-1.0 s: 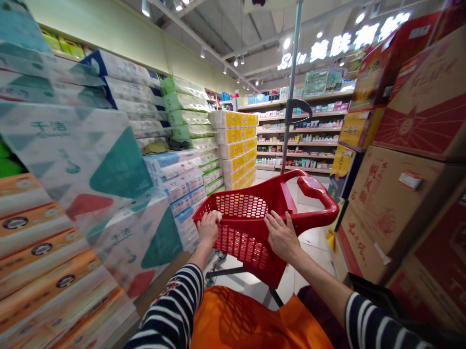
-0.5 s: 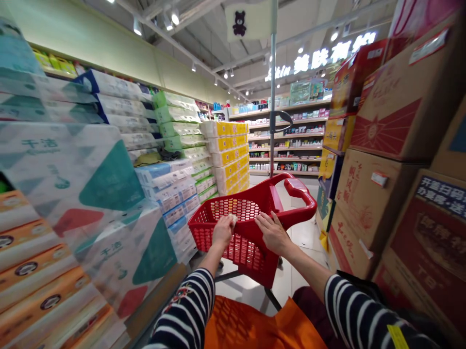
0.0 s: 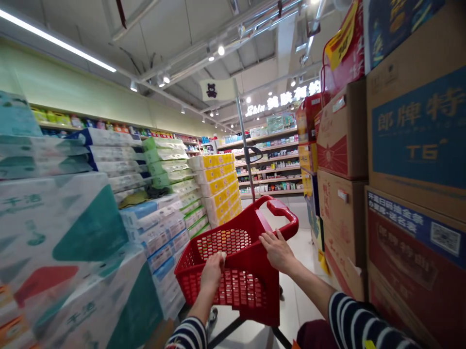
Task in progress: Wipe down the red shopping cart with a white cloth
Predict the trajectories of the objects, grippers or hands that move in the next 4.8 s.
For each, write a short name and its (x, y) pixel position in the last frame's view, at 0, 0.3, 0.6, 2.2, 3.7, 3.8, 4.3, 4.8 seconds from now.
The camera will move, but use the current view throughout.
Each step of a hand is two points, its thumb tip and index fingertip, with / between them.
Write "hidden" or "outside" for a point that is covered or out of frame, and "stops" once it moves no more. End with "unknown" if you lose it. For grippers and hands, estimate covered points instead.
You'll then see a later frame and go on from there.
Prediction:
red shopping cart: (234, 260) (229, 266) (228, 266) (238, 270) (229, 250) stops
white cloth: (222, 256) (224, 256) (242, 249) (183, 276) (187, 279) (179, 271) (203, 282) (170, 305)
left hand: (222, 259)/(224, 255) (223, 260)/(226, 255) (238, 259)/(242, 247) (185, 281)/(187, 273) unknown
right hand: (268, 250)/(258, 237) (267, 252)/(258, 237) (268, 254)/(258, 239) (275, 253)/(269, 238) (192, 282)/(183, 281) (183, 276)/(176, 275) (196, 296)/(191, 300) (176, 292)/(167, 286)

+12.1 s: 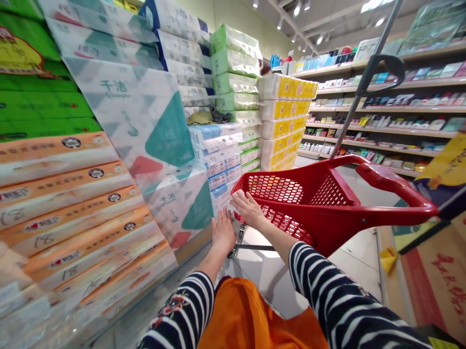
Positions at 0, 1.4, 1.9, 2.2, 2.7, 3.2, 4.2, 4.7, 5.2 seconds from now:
red shopping cart: (309, 208) (306, 223) (320, 231) (326, 232) (344, 237) (344, 235) (344, 231) (336, 224) (328, 223)
white cloth: (236, 201) (368, 204) (379, 211) (336, 220) (316, 234) (302, 244) (338, 252) (329, 256) (339, 257)
left hand: (230, 230)/(229, 212) (288, 229)/(290, 207) (266, 240)/(270, 218) (277, 245)/(281, 224) (275, 255)/(280, 233) (279, 250)/(280, 241) (292, 259)/(290, 235) (285, 258)/(286, 234) (285, 260)/(287, 237)
right hand: (239, 211)/(232, 205) (366, 212)/(355, 201) (380, 219)/(366, 207) (341, 232)/(329, 218) (323, 244)/(314, 227) (303, 253)/(295, 239) (338, 259)/(332, 247) (330, 261)/(327, 247) (340, 267)/(333, 252)

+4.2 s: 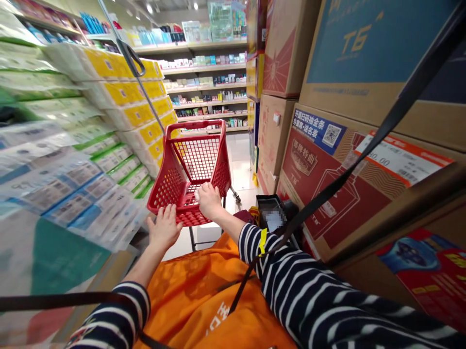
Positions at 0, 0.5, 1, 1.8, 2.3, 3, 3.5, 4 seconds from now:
red shopping cart: (192, 179) (186, 178) (184, 180) (187, 187) (186, 179) stops
white cloth: (199, 194) (196, 200) (202, 196) (182, 208) (196, 203) (205, 203) (202, 204) hidden
left hand: (179, 220)/(173, 206) (174, 224)/(169, 208) (173, 225)/(170, 209) (166, 232)/(168, 210) (196, 206)/(197, 199) (198, 211)/(203, 199) (195, 209)/(199, 198) (178, 213)/(180, 201)
right hand: (200, 198)/(197, 193) (196, 203)/(194, 195) (203, 202)/(199, 196) (186, 209)/(179, 204) (199, 215)/(191, 196) (211, 207)/(204, 191) (207, 209)/(200, 198) (206, 210)/(200, 198)

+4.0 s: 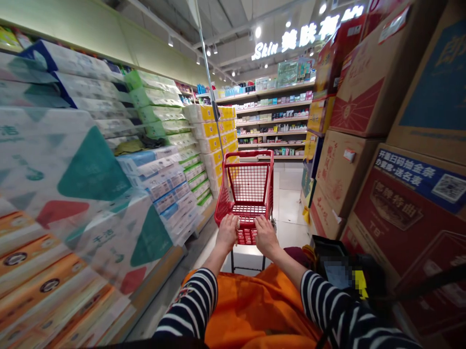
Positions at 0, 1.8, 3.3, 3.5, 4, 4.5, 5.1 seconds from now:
white cloth: hidden (221, 231) (229, 227) (240, 237) (250, 239) (252, 239) (238, 237)
left hand: (234, 227)/(237, 217) (216, 235)/(221, 234) (223, 255)/(220, 239) (231, 256)/(231, 240) (241, 256)/(240, 238) (239, 257)/(237, 238) (230, 255)/(227, 236)

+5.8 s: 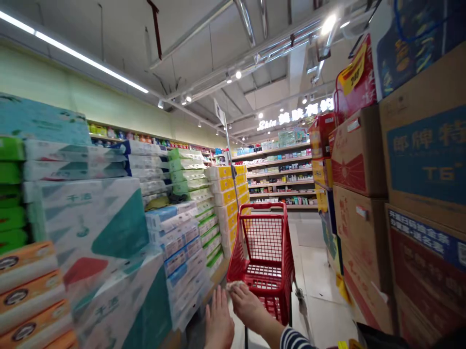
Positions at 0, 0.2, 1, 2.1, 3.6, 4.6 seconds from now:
red shopping cart: (262, 264) (262, 264) (264, 259) (263, 260) (258, 274) (264, 274)
white cloth: (232, 287) (244, 286) (291, 282) (302, 283) (283, 279) (249, 268)
left hand: (221, 321)/(223, 291) (224, 307)/(227, 282) (257, 307)/(259, 285) (281, 298)/(283, 277) (250, 294)/(251, 269) (246, 274)/(250, 264)

